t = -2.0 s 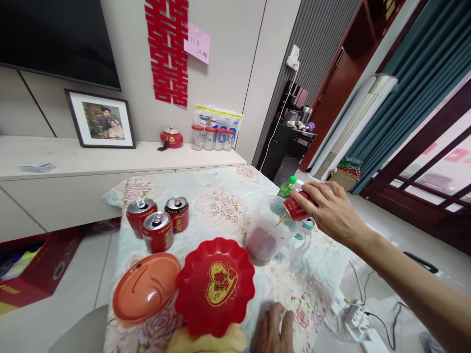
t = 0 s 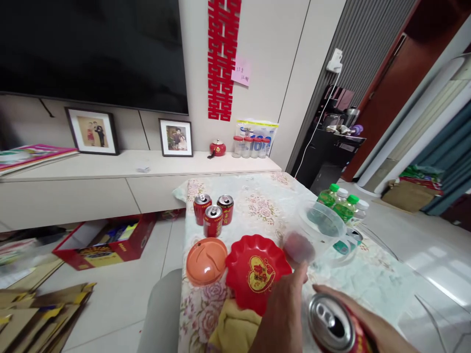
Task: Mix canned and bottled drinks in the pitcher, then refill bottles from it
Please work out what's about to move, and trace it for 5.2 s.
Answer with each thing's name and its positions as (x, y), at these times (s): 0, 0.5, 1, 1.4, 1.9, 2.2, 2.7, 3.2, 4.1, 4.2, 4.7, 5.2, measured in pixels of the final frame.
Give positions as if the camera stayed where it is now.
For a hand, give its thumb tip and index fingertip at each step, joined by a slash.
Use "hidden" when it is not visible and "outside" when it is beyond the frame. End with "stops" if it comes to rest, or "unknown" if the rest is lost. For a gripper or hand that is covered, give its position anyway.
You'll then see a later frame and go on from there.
red drink can: hidden (267, 250) (235, 219) (236, 220) stops
teal drink can: (349, 242) (349, 242) (349, 242) (349, 242) (351, 237) (352, 247) (352, 270) (356, 268) (365, 219) (362, 217) (353, 213) (349, 212)
left hand: (313, 324)/(302, 269) (273, 259)/(267, 213) (239, 220)/(242, 200) (242, 216)/(245, 205) (306, 309)/(319, 288) (315, 332)/(326, 311) (309, 332)/(324, 310) (312, 331)/(322, 313) (311, 328)/(323, 313) (313, 327)/(324, 314) (314, 326)/(325, 317) (315, 326)/(330, 318)

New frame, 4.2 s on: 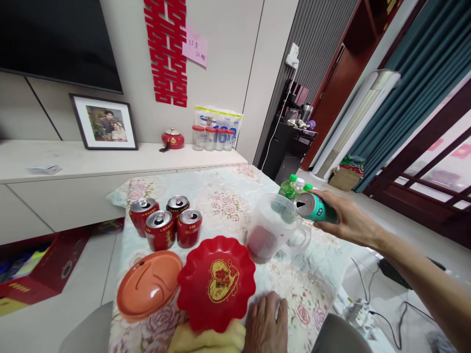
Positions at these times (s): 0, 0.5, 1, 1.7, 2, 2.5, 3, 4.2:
teal drink can: (316, 208) (309, 205) (305, 204) (299, 204) (297, 204) (293, 205) (291, 204) hidden
left hand: (276, 319)/(286, 302) (278, 316)/(287, 304) (278, 318)/(291, 305) (276, 320)/(286, 303) (273, 321)/(283, 304) (273, 319)/(283, 302) (275, 318)/(284, 304) (281, 331)/(284, 291)
right hand: (313, 219)/(305, 193) (315, 214)/(299, 192) (316, 211)/(293, 192) (313, 205)/(288, 196) (309, 204)/(284, 197) (306, 204)/(283, 198) (303, 204)/(280, 200) unknown

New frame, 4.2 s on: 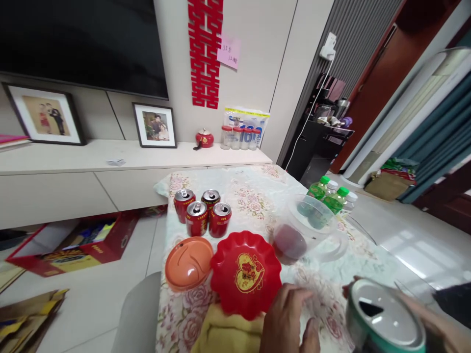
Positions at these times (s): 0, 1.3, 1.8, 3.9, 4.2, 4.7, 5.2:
green tea bottle: (335, 202) (335, 202) (335, 202) (343, 230) (371, 286) outside (330, 352)
green bottle cap: (343, 191) (343, 191) (343, 191) (362, 214) (394, 269) (383, 351) (401, 344)
left hand: (309, 334)/(313, 296) (245, 217)/(249, 205) (243, 221)/(243, 211) (251, 271)/(261, 251) (307, 280)/(323, 268) outside/(402, 328) (354, 328)/(342, 283)

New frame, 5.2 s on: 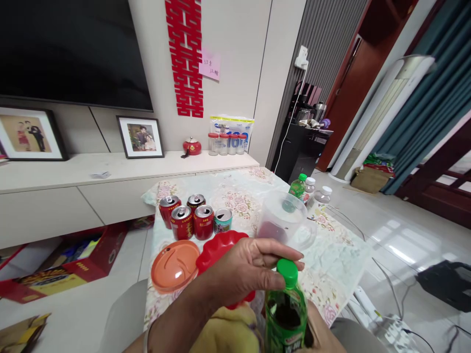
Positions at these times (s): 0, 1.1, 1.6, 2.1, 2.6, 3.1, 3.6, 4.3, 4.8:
green tea bottle: (286, 316) (292, 299) (293, 298) (345, 263) (338, 219) (331, 210) (331, 208) stops
green bottle cap: (287, 272) (279, 257) (279, 259) (288, 279) (296, 314) (296, 315) stops
left hand: (292, 286)/(297, 257) (300, 273)/(281, 256) (280, 273)/(288, 263) (296, 291)/(288, 287) (299, 331)/(294, 317) (298, 333)/(293, 319) stops
right hand: outside/(274, 294) (289, 331)/(274, 284) (294, 335)/(278, 291) (336, 281)/(332, 253) (346, 233)/(342, 214) (347, 222)/(337, 206) (350, 218)/(340, 205) (355, 213)/(340, 202) (354, 213)/(340, 201)

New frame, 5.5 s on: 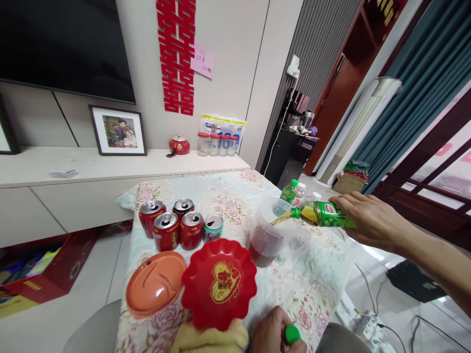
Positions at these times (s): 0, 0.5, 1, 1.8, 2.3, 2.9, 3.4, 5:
green tea bottle: (327, 214) (323, 211) (318, 201) (307, 199) (313, 206) (311, 314) (298, 326) (215, 187)
green bottle cap: (292, 335) (293, 335) (293, 335) (292, 330) (281, 308) (263, 274) (261, 280) (214, 162)
right hand: (345, 219)/(331, 207) (348, 211)/(328, 202) (331, 196)/(310, 194) (311, 195)/(297, 194) (329, 212)/(312, 196) outside/(294, 288) outside/(273, 302) unknown

